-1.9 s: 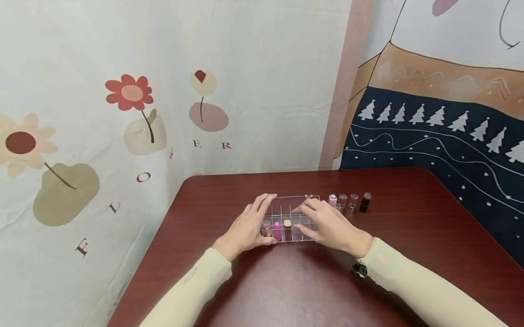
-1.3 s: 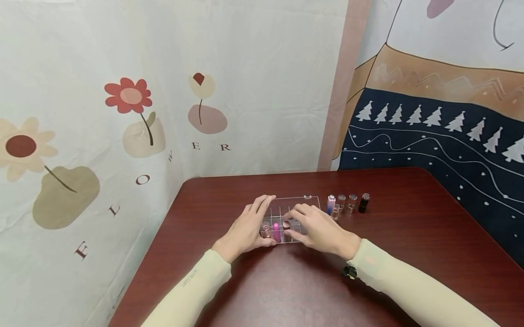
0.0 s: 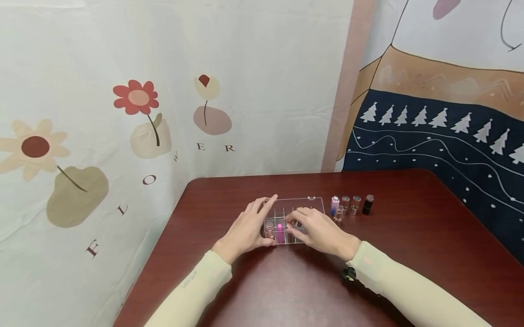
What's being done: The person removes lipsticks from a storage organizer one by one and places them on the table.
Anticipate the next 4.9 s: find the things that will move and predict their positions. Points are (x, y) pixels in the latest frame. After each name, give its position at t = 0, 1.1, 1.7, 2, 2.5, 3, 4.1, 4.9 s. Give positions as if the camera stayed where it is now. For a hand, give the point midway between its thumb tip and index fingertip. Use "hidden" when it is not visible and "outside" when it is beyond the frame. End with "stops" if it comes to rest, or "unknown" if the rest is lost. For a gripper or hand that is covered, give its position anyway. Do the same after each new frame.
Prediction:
brown square lipstick with gold top: (291, 233) (291, 233) (291, 233) (291, 233) (291, 229) (293, 223) (305, 212) (315, 208)
right hand: (280, 227) (281, 228) (281, 228) (281, 227) (281, 223) (285, 217) (298, 209) (310, 202)

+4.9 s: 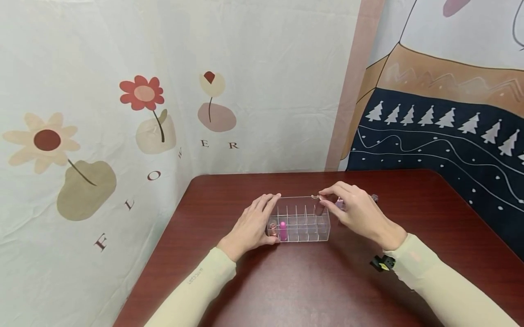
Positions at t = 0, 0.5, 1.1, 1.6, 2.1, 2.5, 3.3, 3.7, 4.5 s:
brown square lipstick with gold top: (319, 206) (332, 202) (347, 199) (354, 201) (356, 203) (355, 208) (353, 212) stops
right hand: (315, 200) (327, 196) (343, 193) (349, 193) (350, 196) (350, 202) (347, 207) stops

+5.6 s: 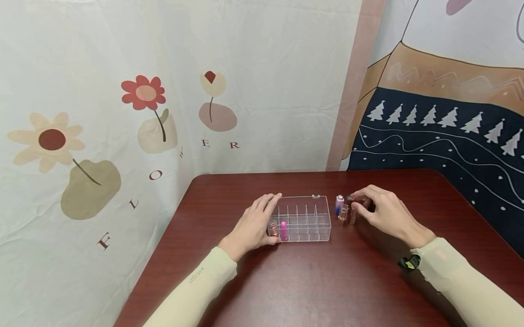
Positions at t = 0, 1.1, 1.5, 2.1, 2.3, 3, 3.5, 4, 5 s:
right hand: (347, 203) (322, 202) (309, 205) (292, 215) (288, 217) (278, 223) (276, 226) stops

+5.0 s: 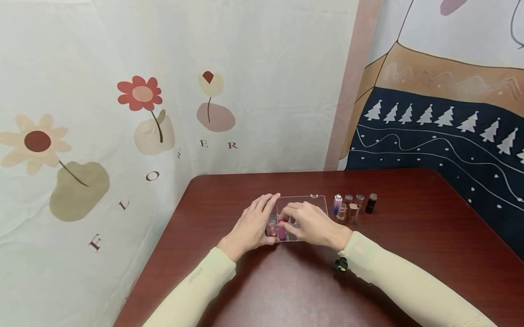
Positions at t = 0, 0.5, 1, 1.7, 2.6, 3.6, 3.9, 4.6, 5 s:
bright pink lipstick: (282, 231) (283, 227) (285, 220) (291, 214) (308, 206) (336, 198) (343, 196) (357, 192) (363, 193)
right hand: (272, 225) (274, 221) (277, 215) (284, 208) (302, 202) (332, 192) (340, 191) (354, 187) (360, 187)

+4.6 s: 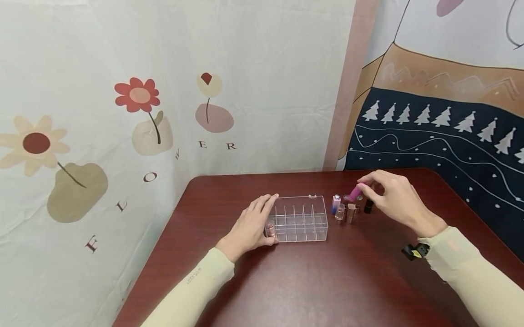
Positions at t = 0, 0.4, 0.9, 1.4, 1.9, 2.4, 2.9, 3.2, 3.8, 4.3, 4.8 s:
bright pink lipstick: (355, 193) (361, 193) (365, 197) (365, 204) (364, 210) (363, 213) stops
right hand: (352, 187) (358, 187) (362, 191) (361, 198) (358, 204) (357, 208) (356, 208) (356, 207) (350, 202) (332, 201) (303, 211)

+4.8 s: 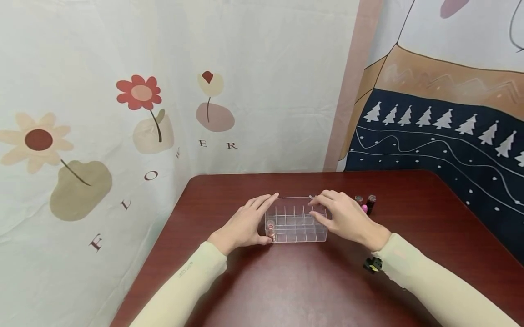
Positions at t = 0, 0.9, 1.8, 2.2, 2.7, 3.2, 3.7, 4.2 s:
rose-gold lipstick with clear cap: (270, 230) (270, 230) (270, 229) (270, 228) (270, 228) (272, 224) (276, 219) (282, 213)
right hand: (304, 212) (267, 225) (262, 227) (262, 227) (262, 225) (264, 220) (268, 212) (275, 207)

